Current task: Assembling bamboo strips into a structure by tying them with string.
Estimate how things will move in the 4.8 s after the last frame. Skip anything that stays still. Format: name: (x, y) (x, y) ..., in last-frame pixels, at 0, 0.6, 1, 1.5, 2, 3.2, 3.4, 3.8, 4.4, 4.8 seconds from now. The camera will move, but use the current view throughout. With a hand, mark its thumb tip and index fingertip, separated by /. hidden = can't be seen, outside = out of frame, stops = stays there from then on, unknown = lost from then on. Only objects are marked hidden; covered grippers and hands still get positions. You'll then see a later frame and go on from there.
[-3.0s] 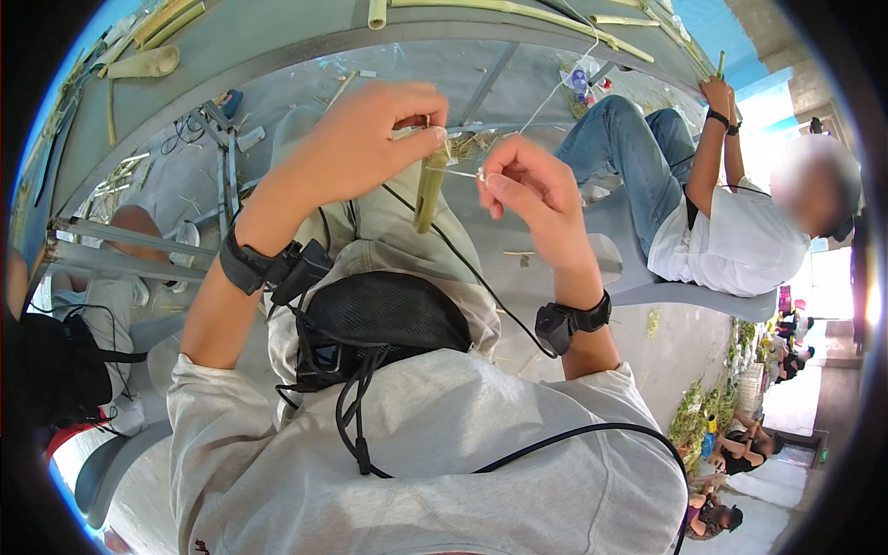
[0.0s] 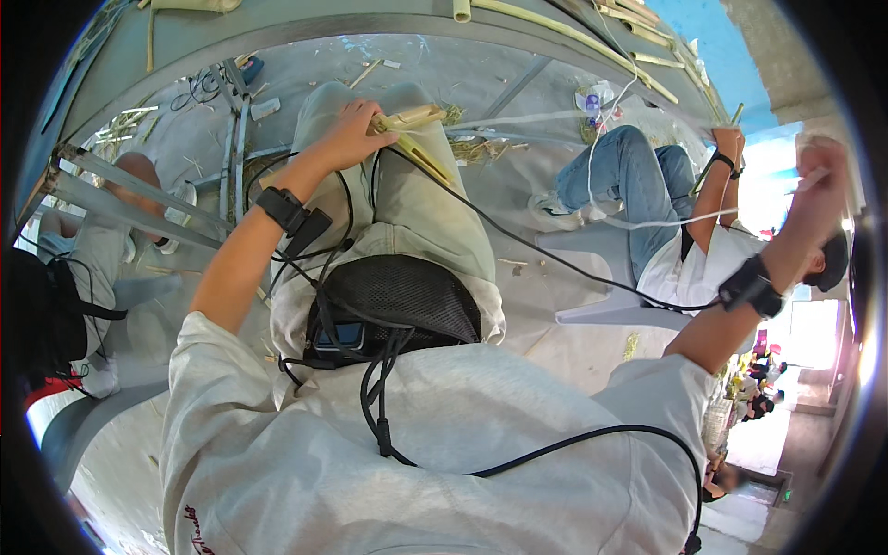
long tan split bamboo strip: (395, 122) (389, 126) (337, 146) (316, 147) (375, 131) (343, 253) stops
short green slotted bamboo tube: (423, 157) (434, 145) (369, 150) (397, 154) (424, 137) (394, 222) (389, 238) (389, 238) (389, 238) (372, 232)
white string: hidden (557, 151) (541, 159) (513, 172) (404, 169) (391, 214) (391, 215) (377, 200) (373, 176) (379, 172)
left hand: (392, 136)/(383, 120) (396, 115)/(385, 133) (363, 145)/(342, 119) (384, 131)/(358, 109) (406, 141)/(382, 99) (370, 242)/(360, 263) (365, 211)/(372, 224) (386, 217)/(395, 225) (364, 179)/(375, 203) (340, 173)/(355, 195)

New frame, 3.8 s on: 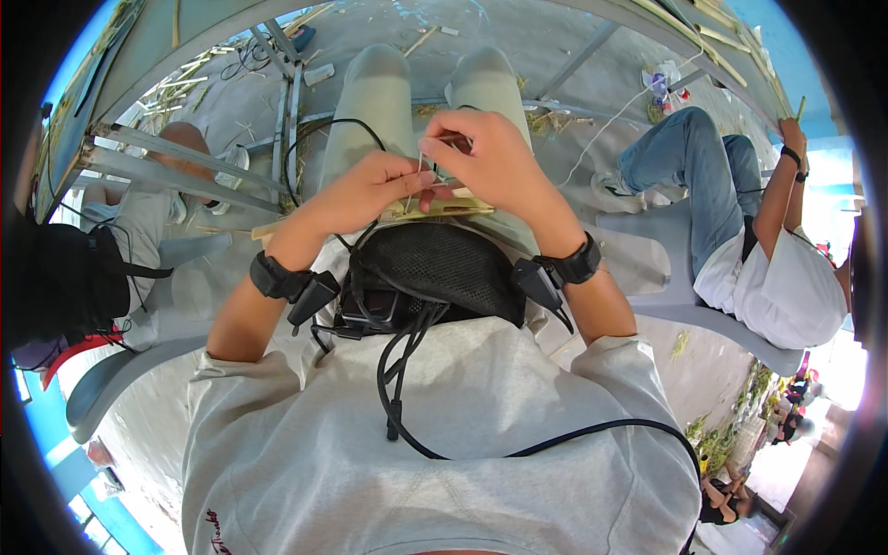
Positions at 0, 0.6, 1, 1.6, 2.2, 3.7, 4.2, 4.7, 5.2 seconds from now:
long tan split bamboo strip: (382, 216) (382, 216) (382, 216) (360, 206) (341, 198) (365, 85) (391, 132) (417, 152) (420, 154)
short green slotted bamboo tube: (433, 207) (433, 207) (412, 197) (388, 161) (388, 185) (416, 101) (442, 125) (497, 114) (494, 142)
white string: (420, 164) (417, 138) (426, 135) (404, 108) (407, 131) (389, 86) (417, 91) (460, 99) (460, 108)
left hand: (430, 182)/(440, 191) (408, 142)/(421, 167) (384, 135)/(400, 158) (332, 112)/(361, 113) (369, 136)/(382, 147) (362, 105)/(374, 83) (400, 98)/(421, 104) (446, 112)/(464, 130) (443, 108)/(458, 122)
right hand: (430, 146)/(438, 142) (431, 163)/(437, 163) (422, 198)/(428, 182) (395, 181)/(386, 148) (393, 205)/(391, 178) (426, 116)/(416, 85) (467, 121)/(453, 105) (487, 136)/(474, 109) (484, 161)/(482, 139)

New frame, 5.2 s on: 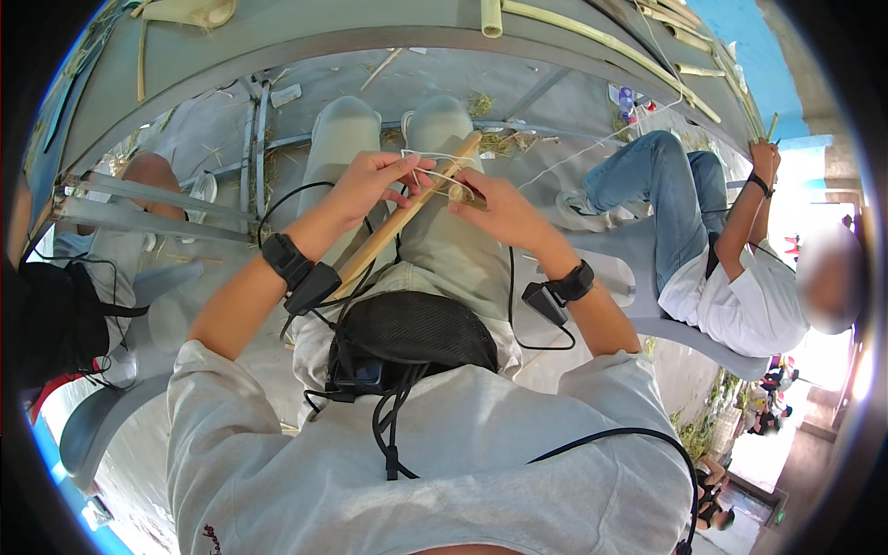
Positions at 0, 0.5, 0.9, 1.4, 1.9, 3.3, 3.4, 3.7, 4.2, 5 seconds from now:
long tan split bamboo strip: (397, 222) (387, 217) (354, 156) hidden outside outside outside (327, 7) (306, 7) outside
short green slotted bamboo tube: (466, 194) (471, 196) (473, 117) outside outside outside outside outside outside hidden
white string: (433, 157) (443, 158) (481, 179) outside (401, 21) outside outside outside outside outside
left hand: (416, 159)/(430, 170) (420, 160)/(429, 175) (357, 191)/(370, 172) unknown
right hand: (456, 211)/(454, 186) (497, 215)/(495, 197) (508, 200)/(507, 189) outside (412, 17)/outside outside outside outside outside outside

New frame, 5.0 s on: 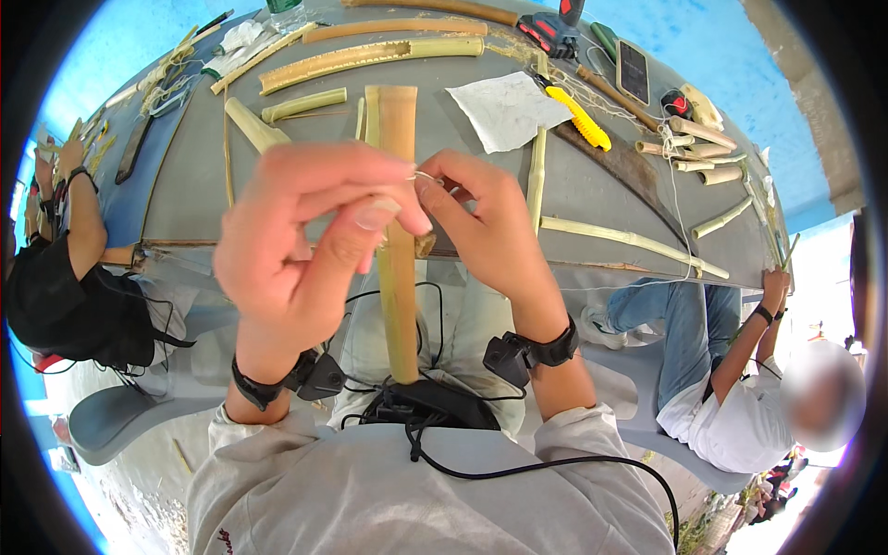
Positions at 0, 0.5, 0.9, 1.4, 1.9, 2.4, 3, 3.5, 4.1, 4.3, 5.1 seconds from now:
long tan split bamboo strip: (395, 243) (413, 346) (362, 220) (421, 201) (374, 193) (371, 214) (368, 214) (375, 217) stops
short green slotted bamboo tube: hidden hidden (392, 225) (443, 200) (375, 185) (378, 190) (390, 197) (396, 199) (424, 210) (433, 207) (416, 214)
short green slotted bamboo tube: (365, 125) (339, 192) (322, 162) (375, 237) (344, 236) (339, 200) (337, 209) (340, 208) (325, 239) stops
white string: (422, 176) (474, 297) (456, 238) (422, 119) (459, 194) (442, 183) (450, 194) (445, 178) (479, 221) (474, 204) (447, 178)
right hand: (423, 181)/(427, 183) (439, 168)/(427, 167) (417, 106)/(404, 124) (431, 100)/(424, 122) (420, 95)/(411, 108) (439, 141)/(457, 122) (427, 152)/(424, 136) (447, 140)/(451, 138) (404, 164)/(434, 159) (411, 149)/(416, 151) (409, 129)/(425, 142)

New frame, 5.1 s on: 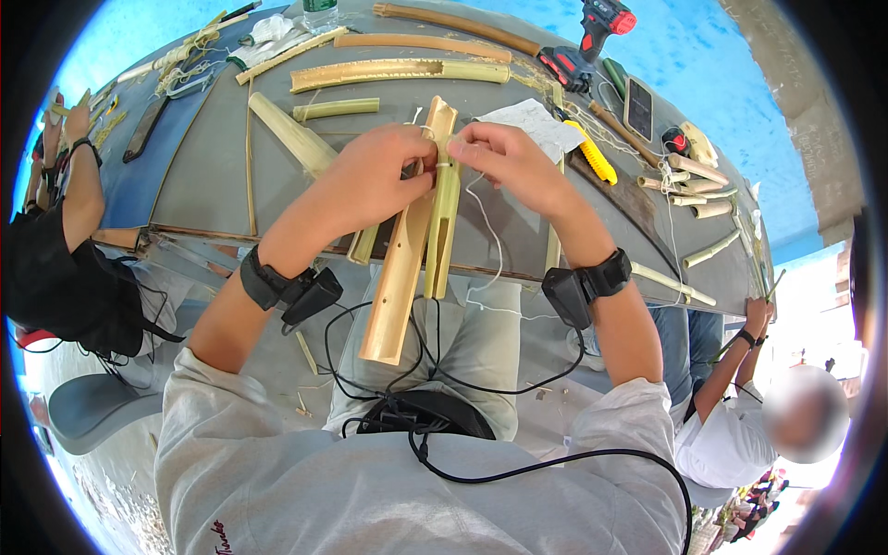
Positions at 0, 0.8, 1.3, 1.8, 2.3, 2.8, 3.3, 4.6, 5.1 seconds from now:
short green slotted bamboo tube: (443, 229) (475, 209) (488, 203) (475, 182) (479, 180) (488, 192) stops
white string: (475, 198) (474, 156) (473, 164) (504, 242) (525, 180) (465, 195) (464, 125) (458, 184) (434, 159)
left hand: (430, 178)/(418, 174) (424, 182)/(413, 170) (440, 161)/(466, 142) (413, 156)/(424, 138) (412, 163)/(426, 138) (484, 111)/(511, 99) (456, 140)/(443, 161) (435, 139)/(418, 137) (415, 132)/(410, 123)
right hand: (448, 148)/(456, 162) (488, 155)/(499, 159) (489, 168)/(493, 166) (518, 226)/(506, 227) (581, 198)/(572, 201) (471, 159)/(472, 128) (475, 122)/(485, 120) (477, 122)/(471, 121) (437, 141)/(428, 150)

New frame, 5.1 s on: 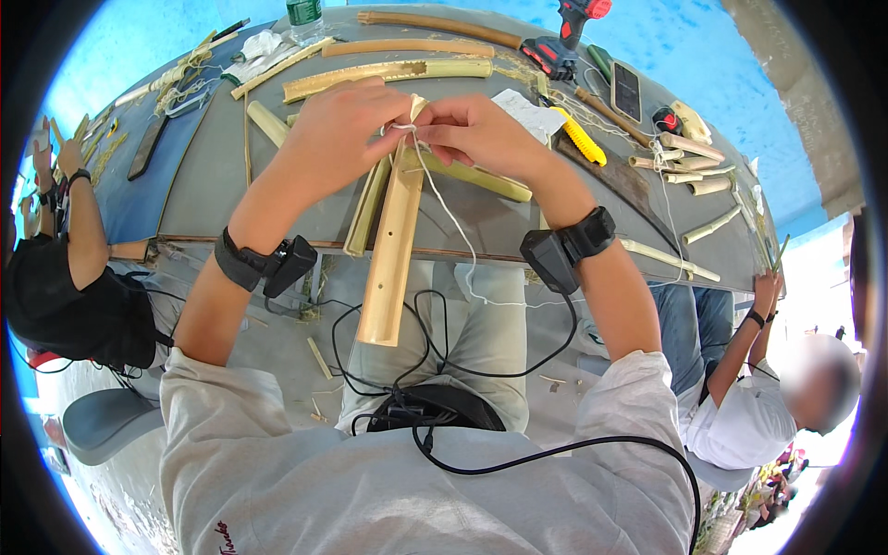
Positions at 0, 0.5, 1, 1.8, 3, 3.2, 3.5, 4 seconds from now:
long tan split bamboo strip: (398, 219) (398, 219) (398, 219) (398, 219) (417, 228) (406, 207) (421, 239) (417, 232)
short green slotted bamboo tube: (465, 171) (465, 171) (465, 171) (465, 171) (477, 187) (498, 195) (521, 226) (508, 222)
short green slotted bamboo tube: (368, 203) (368, 203) (368, 203) (368, 203) (375, 244) (379, 232) (385, 213) (395, 183)
white string: (420, 153) (425, 146) (409, 152) (405, 154) (447, 158) (454, 136) (445, 129) (435, 153)
left hand: (400, 129)/(394, 120) (404, 119)/(401, 125) (390, 114)/(405, 122) (386, 168)/(363, 162) (428, 192)/(416, 173) (415, 151)/(411, 138) (451, 185)/(441, 174) (413, 142)/(404, 165)
right hand: (422, 136)/(415, 145) (432, 118)/(433, 127) (430, 111)/(433, 120) (446, 133)/(451, 136) (473, 157)/(483, 154) (476, 151)/(484, 149) (466, 130)/(468, 136) (461, 126)/(463, 137)

